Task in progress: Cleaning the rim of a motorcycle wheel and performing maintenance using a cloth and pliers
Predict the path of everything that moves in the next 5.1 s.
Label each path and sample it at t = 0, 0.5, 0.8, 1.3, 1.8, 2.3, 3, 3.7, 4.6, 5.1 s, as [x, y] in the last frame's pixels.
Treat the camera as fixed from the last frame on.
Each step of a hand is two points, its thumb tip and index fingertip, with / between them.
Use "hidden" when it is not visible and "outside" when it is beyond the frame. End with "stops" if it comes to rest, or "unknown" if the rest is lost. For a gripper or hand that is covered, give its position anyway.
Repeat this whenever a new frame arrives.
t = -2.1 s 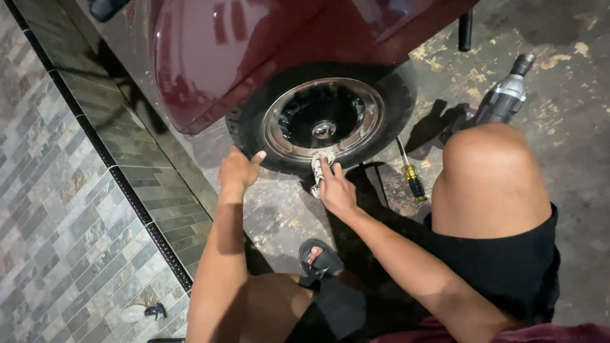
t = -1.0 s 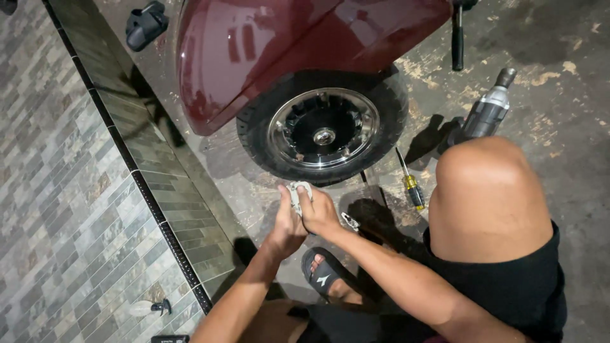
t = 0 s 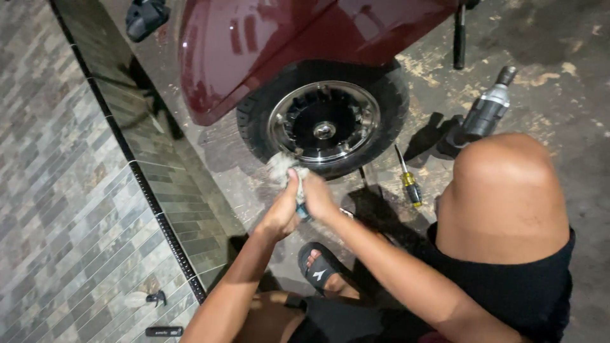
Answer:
white and blue rag: [290, 177] [302, 189] [380, 145] [392, 129] [390, 128] [392, 119] [382, 123] [375, 133] hidden hidden
scooter front wheel with chrome rim: [323, 127] [323, 127] [323, 127] [334, 130] [336, 132] [338, 137] [336, 151] [317, 194] [313, 185] [326, 182]
left hand: [299, 163]/[310, 176] [307, 161]/[300, 181] [247, 141]/[239, 155] [280, 132]/[253, 126] [278, 134]/[258, 132] [280, 139]/[251, 144] [302, 187]/[275, 159] [335, 200]/[288, 159] [334, 183]/[293, 148] [342, 191]/[308, 161]
right hand: [300, 175]/[295, 174] [303, 204]/[309, 176] [378, 155]/[392, 142] [391, 140]/[405, 122] [388, 142]/[403, 122] [393, 134]/[403, 119] [378, 138]/[389, 124] [351, 149]/[361, 121] [353, 141]/[361, 117] [360, 134]/[366, 110]

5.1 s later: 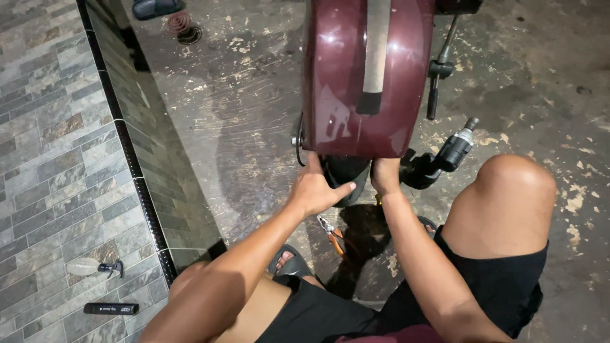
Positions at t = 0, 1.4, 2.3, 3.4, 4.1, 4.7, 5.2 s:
white and blue rag: hidden hidden hidden [390, 171] [367, 204] [385, 178] [398, 168]
scooter front wheel with chrome rim: [345, 175] [350, 175] [352, 175] [355, 172] stops
left hand: [356, 186]/[322, 160] [319, 150]/[298, 143] [321, 150]/[300, 141] [324, 146]/[302, 141] [326, 148]/[304, 142] stops
right hand: [360, 154]/[368, 138] [366, 150]/[372, 135] [371, 145]/[374, 132] [387, 167]/[393, 164] [362, 211]/[372, 190] [382, 182]/[389, 170] [390, 162]/[394, 162]

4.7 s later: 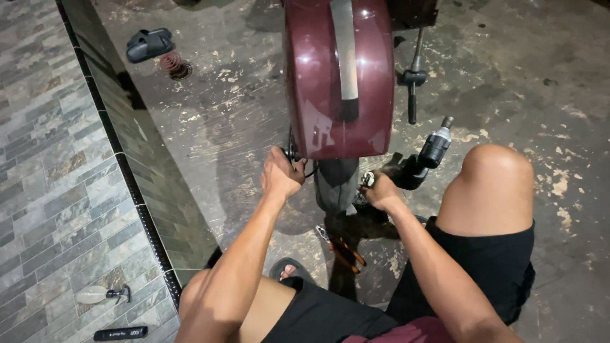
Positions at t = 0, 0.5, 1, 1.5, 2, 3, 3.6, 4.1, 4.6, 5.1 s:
white and blue rag: [366, 185] [374, 173] [374, 217] [375, 250] [373, 243] [358, 215] [363, 231] [362, 231] [357, 208] [349, 210]
scooter front wheel with chrome rim: [336, 184] [337, 183] [337, 185] [334, 187] [339, 187] [337, 190] [337, 192] [337, 193] [323, 197] [329, 152]
left hand: [303, 162]/[283, 159] [304, 161]/[285, 158] [300, 162]/[283, 159] [303, 165]/[283, 162] [308, 164]/[287, 160] [302, 165]/[286, 162] [302, 170]/[283, 165] [302, 171]/[283, 166] [296, 167]/[277, 182] [267, 156]/[267, 157]
right hand: [363, 189]/[369, 177] [365, 168]/[370, 169] [354, 148]/[363, 139] [356, 245]/[371, 230] [355, 228]/[364, 221] [340, 223]/[355, 208] [357, 227]/[358, 222] [353, 218]/[362, 216] [357, 194]/[359, 200] [354, 186]/[361, 187]

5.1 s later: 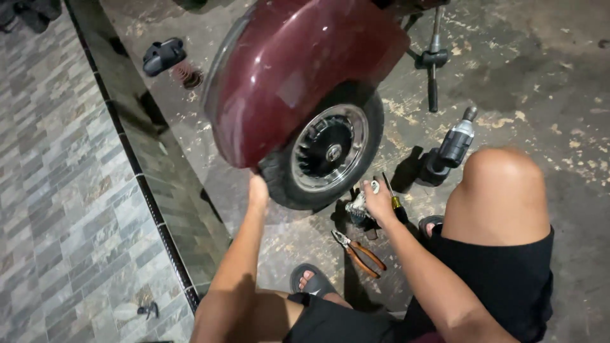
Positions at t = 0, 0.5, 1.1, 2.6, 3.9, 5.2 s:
white and blue rag: [360, 205] [356, 202] [351, 206] [303, 183] [305, 186] [321, 183]
scooter front wheel with chrome rim: [328, 151] [321, 153] [316, 155] stops
left hand: [263, 164]/[266, 164] [245, 145]/[251, 149] [241, 145]/[244, 142] [260, 156]/[239, 156] [266, 164]/[240, 156] [269, 188]/[251, 189]
right hand: [363, 180]/[372, 179] [357, 180]/[369, 176] [352, 186]/[360, 191] [307, 191]/[309, 174] [298, 204]/[293, 181] [313, 205]/[307, 184]

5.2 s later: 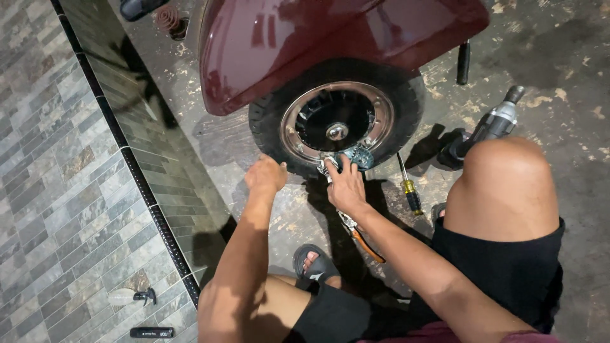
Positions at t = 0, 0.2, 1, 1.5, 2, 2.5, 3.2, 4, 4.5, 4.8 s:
white and blue rag: [343, 161] [345, 160] [346, 161] [343, 163] [340, 166] [340, 170] [330, 179] [322, 192] [319, 185] [321, 177]
left hand: [284, 165]/[264, 165] [286, 165]/[265, 166] [287, 167]/[263, 166] [286, 168]/[266, 167] [287, 169]/[268, 170] [321, 174]/[314, 180] [332, 171]/[321, 169] [332, 187]/[322, 179] [324, 187]/[319, 171] [328, 180]/[318, 169]
right hand: [333, 185]/[326, 161] [334, 185]/[329, 158] [335, 184]/[327, 157] [333, 191]/[326, 166] [327, 194]/[322, 164] [329, 191]/[330, 162] [334, 171]/[337, 170] [336, 171]/[335, 167] stops

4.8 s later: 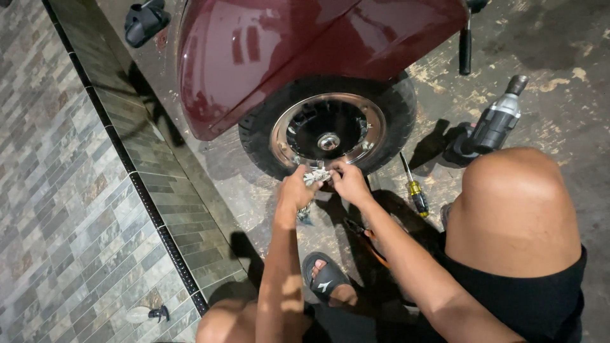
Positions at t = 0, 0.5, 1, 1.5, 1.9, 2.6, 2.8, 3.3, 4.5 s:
white and blue rag: [314, 183] [312, 174] [313, 165] stops
left hand: [320, 185]/[310, 174] [312, 177]/[308, 170] [311, 173]/[306, 164] [311, 173]/[302, 168] [308, 169]/[307, 169] [311, 175]/[305, 168] [312, 169]/[305, 165] [309, 169]/[309, 165] [306, 161]/[307, 163]
right hand: [330, 172]/[329, 168] [326, 176]/[325, 170] [324, 167]/[327, 164] [324, 162]/[328, 163] [322, 167]/[324, 165] [324, 164]/[326, 164] [323, 164]/[328, 164] [323, 168]/[325, 166] [321, 161]/[327, 165]

